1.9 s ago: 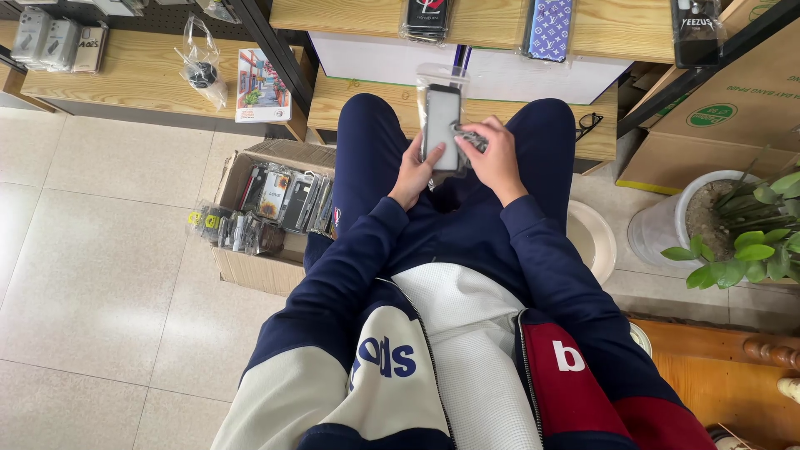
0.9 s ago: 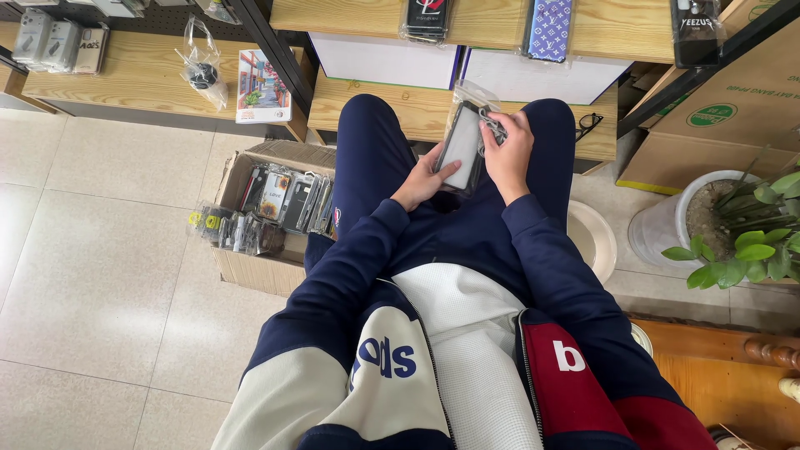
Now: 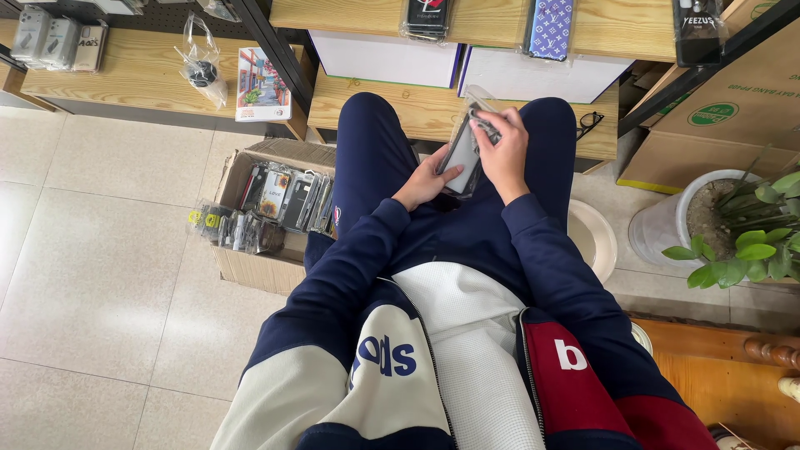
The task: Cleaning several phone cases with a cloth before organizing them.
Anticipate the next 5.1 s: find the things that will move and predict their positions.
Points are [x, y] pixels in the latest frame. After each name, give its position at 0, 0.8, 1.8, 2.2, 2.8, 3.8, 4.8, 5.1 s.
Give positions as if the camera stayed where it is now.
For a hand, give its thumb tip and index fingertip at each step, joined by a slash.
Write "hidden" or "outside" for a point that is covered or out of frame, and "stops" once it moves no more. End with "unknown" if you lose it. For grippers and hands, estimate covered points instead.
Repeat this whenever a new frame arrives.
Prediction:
plain black phone case in clear bag: [468, 146] [445, 135] [463, 148] [436, 125] [421, 120] [446, 128] [460, 137] [453, 138]
gray cleaning cloth: [486, 127] [454, 155] [483, 129] [451, 159] [455, 153] [471, 143] [486, 131] [472, 140]
left hand: [464, 169]/[459, 146] [422, 130]/[431, 136] [455, 146]/[459, 147] [421, 129]/[418, 128] [407, 120]/[404, 119] [432, 130]/[431, 125] [456, 136]/[452, 129] [446, 132]/[447, 135]
right hand: [472, 125]/[477, 114] [440, 158]/[440, 147] [474, 129]/[475, 120] [437, 161]/[436, 152] [443, 158]/[440, 150] [457, 142]/[458, 133] [471, 127]/[476, 119] [455, 138]/[458, 129]

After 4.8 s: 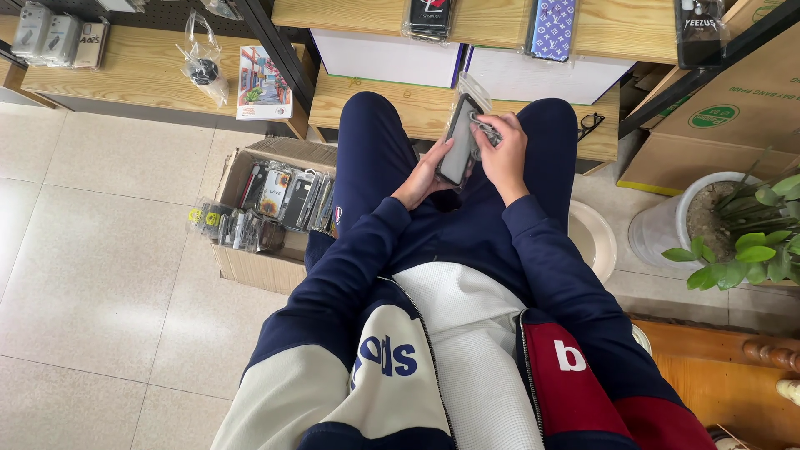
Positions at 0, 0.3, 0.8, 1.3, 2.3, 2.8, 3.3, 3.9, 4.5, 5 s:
plain black phone case in clear bag: [460, 138] [453, 138] [453, 140] [451, 140] [446, 134] [425, 121] [419, 116] [549, 40] [558, 22] [558, 22]
gray cleaning cloth: [486, 131] [472, 140] [471, 142] [469, 145] [467, 147] [458, 152] [453, 183] [524, 115] [531, 112] [481, 148]
left hand: [456, 137]/[452, 129] [446, 132]/[447, 135] [445, 131]/[451, 146] [443, 131]/[449, 147] [438, 125]/[443, 139] [416, 124]/[410, 120] [440, 130]/[410, 111] [432, 133]/[420, 120] [460, 164]/[471, 167] [466, 156]/[471, 167]
right hand: [472, 127]/[477, 119] [455, 138]/[459, 129] [454, 138]/[458, 131] [452, 141]/[455, 133] [453, 145]/[457, 138] [446, 145]/[448, 138] [439, 161]/[445, 153] [546, 75]/[538, 86] [546, 66]/[529, 88] [484, 119]/[482, 129]

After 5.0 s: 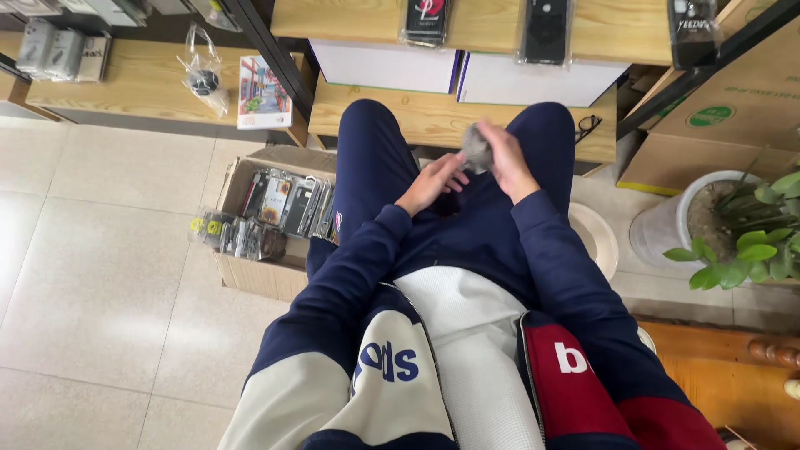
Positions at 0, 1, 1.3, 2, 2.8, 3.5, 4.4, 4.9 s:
gray cleaning cloth: [476, 148] [469, 144] [470, 144] [471, 145] [475, 131] [460, 135] [450, 139] [458, 140]
black YSL phone case with red heart: [425, 18] [425, 18] outside outside [437, 71] [434, 119] [440, 113] [444, 112]
left hand: [461, 156]/[466, 167] [416, 42]/[403, 26] [417, 35]/[403, 28] [412, 17]/[395, 14] [430, 113]/[421, 87] [442, 152]/[440, 121] [437, 131]/[444, 141] [446, 134]/[448, 129]
right hand: [479, 120]/[477, 129] [472, 137]/[476, 130] [472, 138]/[477, 133] [473, 138]/[476, 134] [478, 121]/[485, 115] [474, 118]/[480, 121] [448, 138]/[464, 120] [454, 127]/[459, 119]

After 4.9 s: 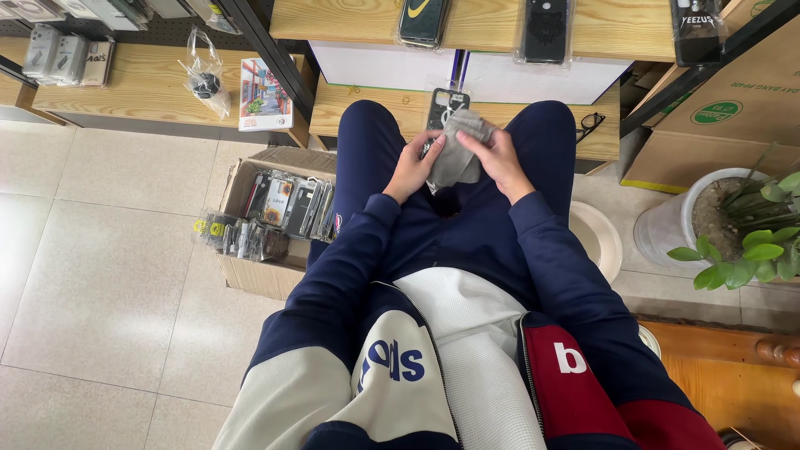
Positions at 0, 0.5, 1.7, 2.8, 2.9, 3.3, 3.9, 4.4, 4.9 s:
gray cleaning cloth: [458, 146] [490, 130] [480, 128] [471, 137] [485, 130] [471, 135] [484, 124] [490, 123] [447, 157]
black YSL phone case with red heart: [441, 122] [445, 128] [448, 133] [439, 126] [446, 131] [449, 135] [455, 147] [455, 148] [448, 132]
left hand: [445, 140]/[447, 135] [445, 144]/[438, 128] [437, 138]/[435, 120] [427, 129]/[423, 114] [434, 134]/[433, 117] [440, 137]/[441, 119] [437, 122]/[456, 128] [432, 121]/[455, 129] [411, 116]/[442, 122]
right hand: [453, 133]/[458, 125] [481, 119]/[490, 113] [481, 132]/[477, 118] [469, 136]/[467, 121] [484, 128]/[480, 114] [472, 135]/[467, 119] [483, 126]/[481, 111] [488, 124]/[485, 108] [443, 158]/[437, 143]

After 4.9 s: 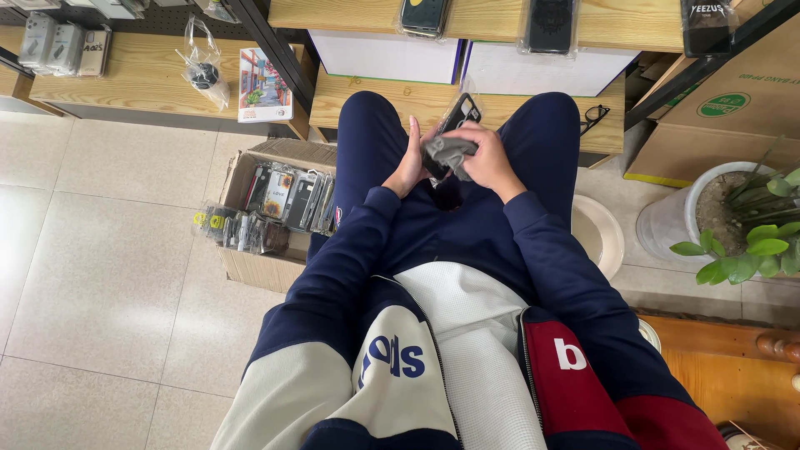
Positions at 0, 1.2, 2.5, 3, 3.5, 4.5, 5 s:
gray cleaning cloth: [450, 154] [473, 131] [466, 139] [488, 123] [454, 153] [472, 135] [488, 122]
black YSL phone case with red heart: [451, 129] [451, 128] [436, 116] [447, 122] [436, 114] [439, 118] [451, 127]
left hand: [415, 112]/[445, 118] [439, 117]/[445, 115] [418, 115]/[418, 107] [430, 119]/[435, 114] [421, 112]/[417, 106] [422, 116]/[422, 106] [435, 122]/[440, 112]
right hand: [446, 155]/[440, 140] [474, 131]/[472, 117] [469, 141]/[463, 124] [483, 123]/[484, 107] [455, 156]/[448, 138] [469, 135]/[464, 121] [487, 124]/[487, 109]

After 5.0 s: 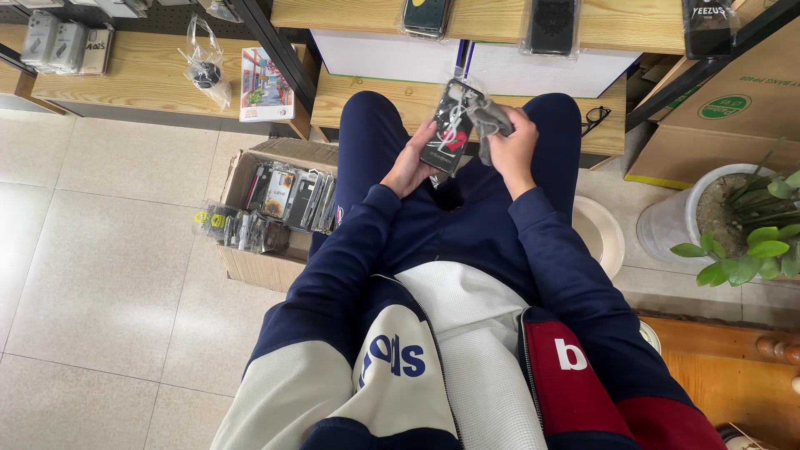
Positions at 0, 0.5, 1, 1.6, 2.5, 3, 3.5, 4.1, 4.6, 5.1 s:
gray cleaning cloth: [489, 122] [476, 126] [453, 154] [474, 132] [503, 117] [476, 132] [482, 128] [466, 142] [485, 126] [479, 127]
black YSL phone case with red heart: [451, 127] [455, 145] [458, 130] [454, 147] [459, 134] [443, 118] [441, 129] [436, 125] [458, 142] [457, 152]
left hand: [435, 122]/[440, 112] [439, 118]/[454, 123] [430, 115]/[442, 126] [428, 119]/[453, 127] [435, 117]/[453, 123] [426, 115]/[437, 116] [442, 130]/[433, 125] [425, 122]/[422, 111] [458, 139]/[452, 118] [459, 141]/[458, 126]
right hand: [487, 124]/[487, 110] [476, 129]/[474, 113] [451, 155]/[444, 141] [473, 134]/[471, 121] [497, 115]/[503, 104] [474, 134]/[473, 121] [476, 131]/[479, 118] [466, 143]/[460, 130] [483, 129]/[482, 114] [480, 131]/[478, 116]

